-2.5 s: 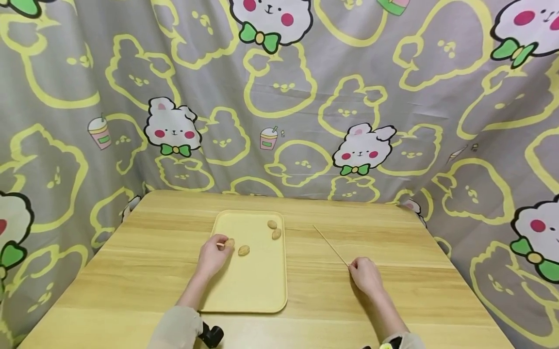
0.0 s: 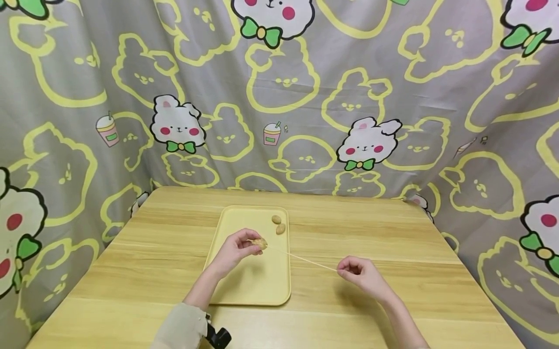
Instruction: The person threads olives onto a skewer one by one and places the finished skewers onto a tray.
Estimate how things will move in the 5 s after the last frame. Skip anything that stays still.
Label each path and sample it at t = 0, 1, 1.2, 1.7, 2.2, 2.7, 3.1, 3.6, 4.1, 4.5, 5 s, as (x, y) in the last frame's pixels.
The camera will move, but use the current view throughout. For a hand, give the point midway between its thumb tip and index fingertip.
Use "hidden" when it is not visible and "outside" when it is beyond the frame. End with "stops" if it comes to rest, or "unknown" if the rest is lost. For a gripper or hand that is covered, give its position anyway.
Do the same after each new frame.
thin wooden skewer: (312, 261) (302, 258) (299, 258) (293, 257) (289, 257) (284, 257) (281, 258) (280, 259) (279, 259) (278, 258) (280, 254)
tan olive: (260, 244) (266, 247) (265, 248) (270, 250) (274, 253) (276, 254) (278, 257) (281, 260) (285, 261) stops
left hand: (260, 245) (265, 249) (266, 251) (270, 254) (274, 257) (276, 259) (278, 261) (281, 263) (285, 263) (285, 264) (285, 259)
right hand: (339, 274) (335, 273) (333, 273) (328, 273) (322, 273) (314, 271) (309, 271) (304, 271) (301, 271) (301, 272) (304, 266)

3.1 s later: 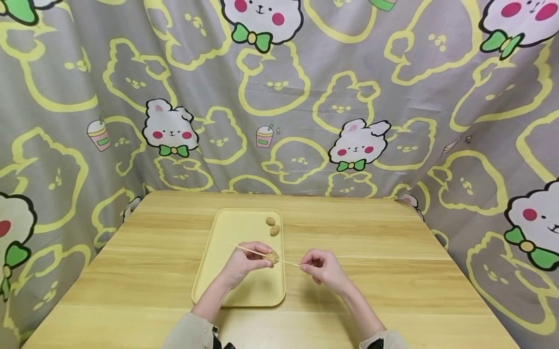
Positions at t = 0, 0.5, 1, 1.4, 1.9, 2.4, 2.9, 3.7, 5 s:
thin wooden skewer: (274, 258) (273, 259) (273, 259) (272, 258) (274, 254) (288, 240) (295, 239) (299, 240) (304, 261)
tan olive: (272, 257) (275, 260) (278, 260) (278, 261) (280, 257) (294, 246) (306, 247) (310, 249) (315, 267)
left hand: (272, 261) (275, 262) (279, 263) (279, 264) (279, 259) (263, 248) (238, 239) (244, 248) (251, 248)
right hand: (302, 270) (297, 270) (294, 270) (294, 271) (298, 265) (311, 256) (323, 258) (328, 260) (333, 274)

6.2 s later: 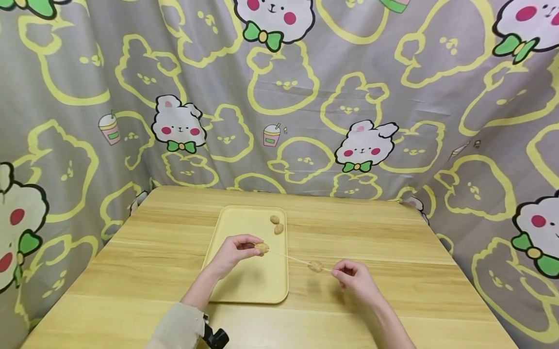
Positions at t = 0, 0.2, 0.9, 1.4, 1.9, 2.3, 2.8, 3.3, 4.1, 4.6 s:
thin wooden skewer: (302, 261) (301, 261) (297, 258) (296, 256) (295, 254) (291, 252) (289, 251) (288, 252) (290, 254) (300, 245)
tan olive: (315, 266) (315, 265) (311, 261) (310, 260) (307, 257) (305, 256) (303, 256) (300, 256) (299, 258) (311, 250)
tan olive: (261, 248) (263, 248) (264, 248) (271, 248) (275, 248) (278, 248) (280, 250) (282, 252) (285, 253) (296, 244)
left hand: (261, 249) (264, 250) (264, 250) (270, 249) (274, 249) (277, 249) (281, 251) (282, 253) (285, 254) (281, 237)
right hand: (334, 276) (334, 276) (329, 272) (328, 272) (326, 268) (323, 266) (320, 265) (316, 266) (316, 269) (326, 262)

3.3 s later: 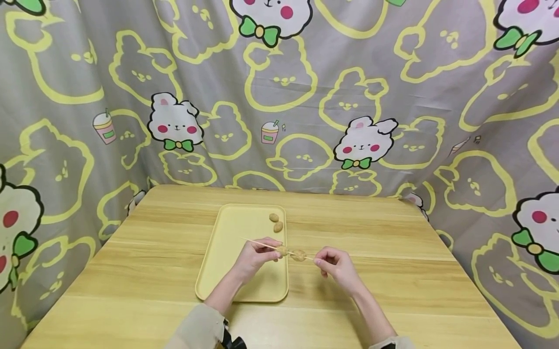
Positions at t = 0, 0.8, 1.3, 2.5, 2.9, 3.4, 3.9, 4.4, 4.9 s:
thin wooden skewer: (286, 251) (289, 253) (299, 244) (313, 239) (315, 241) (316, 240) (319, 239) (321, 252) (322, 259)
tan olive: (299, 255) (298, 257) (310, 249) (327, 247) (328, 248) (329, 250) (334, 250) (335, 260) (338, 268)
tan olive: (281, 251) (284, 252) (295, 243) (313, 240) (315, 241) (316, 242) (321, 242) (321, 254) (324, 261)
tan olive: (278, 227) (278, 227) (278, 227) (279, 227) (279, 226) (278, 227) (282, 231) (283, 242) (276, 246)
left hand: (281, 252) (283, 253) (280, 236) (279, 225) (279, 225) (279, 226) (285, 233) (285, 245) (278, 246)
right hand: (315, 265) (315, 268) (325, 261) (342, 261) (344, 262) (345, 262) (350, 262) (352, 272) (358, 279)

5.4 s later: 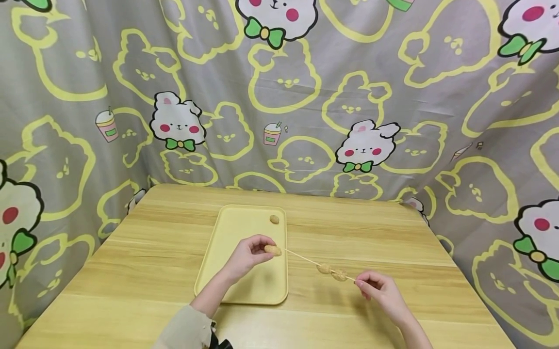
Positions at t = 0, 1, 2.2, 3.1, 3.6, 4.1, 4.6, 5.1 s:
thin wooden skewer: (323, 267) (324, 269) (322, 270) (312, 268) (309, 265) (304, 265) (299, 267) (299, 267)
tan olive: (339, 274) (340, 277) (337, 278) (329, 274) (324, 271) (320, 271) stops
tan olive: (324, 269) (326, 272) (322, 272) (314, 269) (310, 267) (306, 266) stops
tan olive: (273, 250) (273, 252) (275, 254) (277, 255) (278, 254) (279, 256) (286, 262) (288, 262)
left hand: (274, 252) (274, 255) (274, 256) (276, 257) (276, 256) (278, 260) (284, 264) (287, 265)
right hand: (359, 286) (360, 287) (358, 288) (349, 284) (344, 283) (340, 281) (337, 283) (335, 284)

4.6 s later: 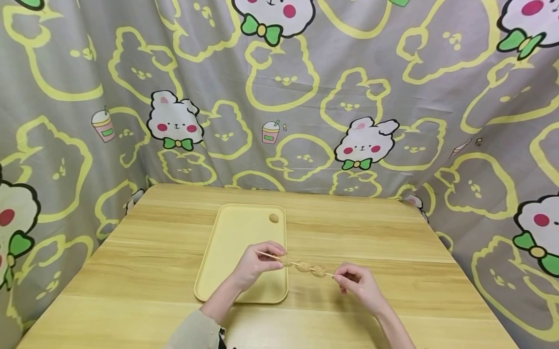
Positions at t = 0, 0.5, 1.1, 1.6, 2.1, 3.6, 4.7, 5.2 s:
thin wooden skewer: (299, 266) (298, 265) (297, 264) (315, 258) (323, 256) (333, 257) (328, 257) (327, 255)
tan olive: (317, 271) (316, 272) (315, 270) (328, 266) (339, 266) (349, 268) (345, 268) (344, 268)
tan olive: (303, 267) (302, 267) (301, 265) (315, 260) (326, 258) (336, 260) (331, 260) (331, 259)
tan olive: (285, 261) (288, 261) (287, 259) (299, 251) (311, 249) (320, 249) stops
tan olive: (273, 217) (273, 217) (273, 217) (273, 217) (273, 217) (276, 221) (278, 221) (284, 224)
left hand: (283, 263) (286, 264) (282, 256) (269, 231) (271, 215) (274, 223) (278, 223) (285, 227)
right hand: (337, 281) (335, 283) (333, 280) (345, 278) (356, 279) (366, 282) (362, 281) (361, 281)

